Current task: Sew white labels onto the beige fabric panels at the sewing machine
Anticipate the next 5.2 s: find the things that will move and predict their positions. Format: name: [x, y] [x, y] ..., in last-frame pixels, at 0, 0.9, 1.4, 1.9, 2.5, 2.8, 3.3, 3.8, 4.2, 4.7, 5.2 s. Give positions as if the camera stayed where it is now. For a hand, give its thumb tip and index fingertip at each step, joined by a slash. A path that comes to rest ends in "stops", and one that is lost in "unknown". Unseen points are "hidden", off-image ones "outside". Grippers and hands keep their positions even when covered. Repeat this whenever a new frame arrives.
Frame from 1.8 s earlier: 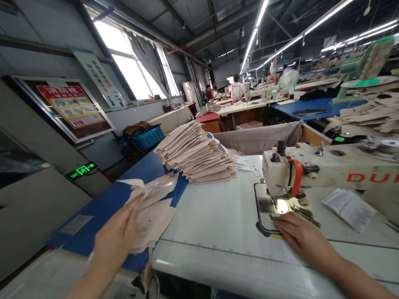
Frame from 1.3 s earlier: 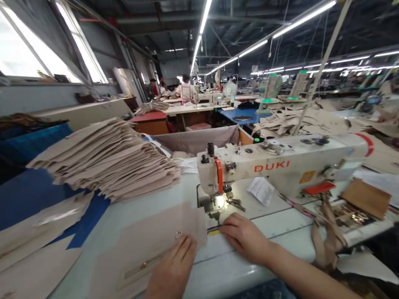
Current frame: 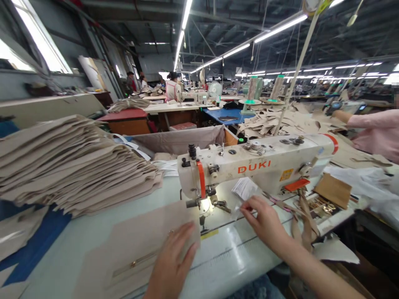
beige fabric panel with zipper: [137, 253] [123, 265] [135, 261] [136, 257] [138, 254] [137, 253] [138, 253] [142, 245] [147, 237] [149, 233] [148, 230]
white label: [239, 211] [187, 242] [184, 224] [185, 224] [187, 222] [186, 221] [185, 223] [189, 215] [192, 209] [192, 209] [190, 203]
left hand: [193, 244]/[196, 227] [179, 247]/[185, 230] [186, 228]/[194, 228] [189, 227]/[196, 227] [189, 226]/[197, 227] [187, 227]/[196, 226] [189, 239]/[196, 224] [195, 227]/[199, 215] [194, 222]/[200, 211] [194, 221]/[201, 210] [192, 218]/[197, 209]
right hand: [240, 210]/[240, 216] [192, 234]/[196, 238] [202, 225]/[197, 225] [198, 262]/[192, 251] [199, 261]/[192, 251] [203, 239]/[197, 238] [200, 229]/[199, 230] [202, 219]/[201, 221] [202, 215]/[202, 218] [201, 215]/[202, 218] [203, 217]/[205, 220]

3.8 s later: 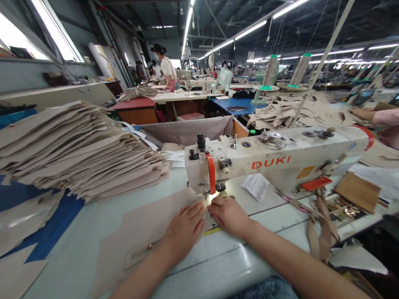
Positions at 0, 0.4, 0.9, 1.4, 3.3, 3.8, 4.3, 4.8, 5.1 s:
beige fabric panel with zipper: [150, 237] [152, 231] [153, 228] [154, 222] hidden outside stops
beige fabric panel with zipper: [19, 273] [19, 273] [19, 273] [19, 273] [19, 273] hidden hidden outside outside
white label: [196, 208] [199, 202] [199, 202] [197, 196] hidden [23, 218] stops
left hand: [202, 219]/[207, 208] [202, 215]/[208, 204] [202, 214]/[208, 203] [200, 211]/[204, 201] unknown
right hand: [210, 213]/[209, 214] [210, 208]/[210, 211] [209, 208]/[210, 211] [211, 210]/[212, 213] [209, 233]/[201, 229] stops

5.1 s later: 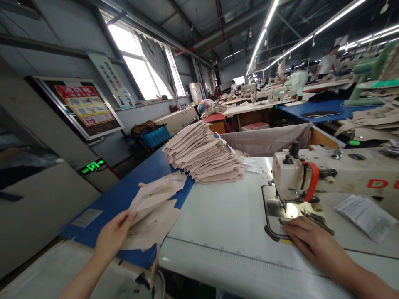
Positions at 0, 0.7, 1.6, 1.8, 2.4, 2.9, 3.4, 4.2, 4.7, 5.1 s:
beige fabric panel with zipper: [143, 206] [229, 226] [238, 215] [238, 215] [240, 213] [241, 224] [241, 224] [237, 225] [239, 223] [239, 222]
white label: hidden hidden [376, 221] [375, 221] [373, 218] [321, 242] [284, 243] [268, 213] [270, 217] [269, 217]
left hand: [133, 208]/[134, 208] [252, 253]/[261, 245] [275, 230]/[273, 213] [274, 230]/[272, 212] [274, 229]/[272, 212] [316, 244]/[314, 234] [284, 241]/[285, 245] [274, 217]/[281, 221] [277, 219]/[284, 222] [276, 221]/[284, 223]
right hand: [291, 234]/[281, 230] [294, 254]/[282, 241] [377, 223]/[374, 223] [379, 221]/[375, 225] [379, 222]/[375, 227] [332, 246]/[330, 253] [294, 241]/[294, 236] [294, 228]/[286, 225] [292, 260]/[282, 240] [293, 260]/[282, 239]

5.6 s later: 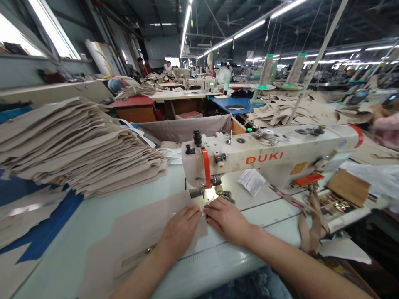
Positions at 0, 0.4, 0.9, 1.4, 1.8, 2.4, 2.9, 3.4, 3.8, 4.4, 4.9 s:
beige fabric panel with zipper: [147, 242] [146, 241] [153, 226] [155, 219] [153, 219] [139, 242] [127, 268] [135, 265] hidden outside outside
beige fabric panel with zipper: [16, 272] [16, 272] [16, 272] [16, 272] [16, 272] [16, 272] [16, 272] [16, 272] [16, 272] [16, 272] outside
white label: [190, 213] [190, 212] [194, 202] [195, 198] [194, 196] [190, 209] [182, 221] [183, 227] [119, 225] outside [15, 211]
left hand: [194, 218]/[202, 213] [197, 225]/[202, 210] [200, 214]/[204, 202] [200, 210]/[204, 200] [200, 209]/[205, 199] [191, 224]/[198, 209] [188, 263]/[193, 232] outside/[167, 263] outside outside outside
right hand: [207, 220]/[204, 218] [205, 214]/[204, 214] [206, 206]/[207, 208] [206, 202]/[208, 205] [206, 203]/[208, 206] [207, 208]/[203, 208] [200, 220]/[194, 217] [202, 225]/[194, 221] [204, 225]/[198, 220] stops

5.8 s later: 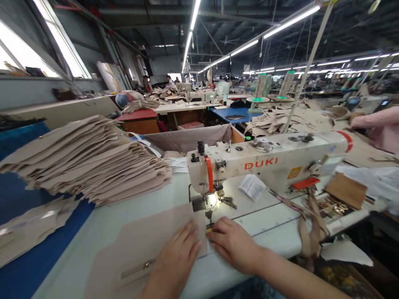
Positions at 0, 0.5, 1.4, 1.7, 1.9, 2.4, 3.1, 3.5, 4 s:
beige fabric panel with zipper: [147, 253] [154, 240] [156, 236] [150, 248] [150, 248] [150, 248] [152, 248] stops
white label: hidden hidden [254, 192] [211, 242] [197, 245] [190, 237] [191, 217] stops
left hand: [198, 245]/[201, 230] [200, 231]/[200, 214] [199, 233]/[202, 215] [217, 246]/[219, 227] [201, 248]/[208, 236] [187, 236]/[188, 226] [194, 220]/[200, 221] [197, 220]/[205, 219] [196, 223]/[205, 220]
right hand: [212, 245]/[206, 241] [260, 192]/[258, 187] [259, 195]/[258, 199] [217, 234]/[216, 240] [209, 240]/[207, 246] [203, 228]/[208, 230] [211, 235]/[204, 230] [208, 255]/[202, 238] [208, 255]/[202, 238]

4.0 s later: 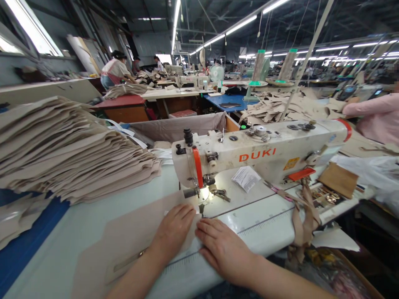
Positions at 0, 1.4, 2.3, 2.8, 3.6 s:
beige fabric panel with zipper: [134, 248] [144, 230] [146, 225] [148, 219] [118, 278]
white label: [183, 213] [188, 200] [190, 196] [190, 191] [183, 227]
left hand: [187, 218]/[196, 214] [195, 215]/[198, 202] [196, 212]/[199, 199] [195, 203]/[198, 195] [186, 252]/[194, 232]
right hand: [199, 252]/[192, 235] [202, 206]/[202, 207] [202, 202]/[201, 204] [203, 204]/[204, 207] [197, 226]/[189, 225]

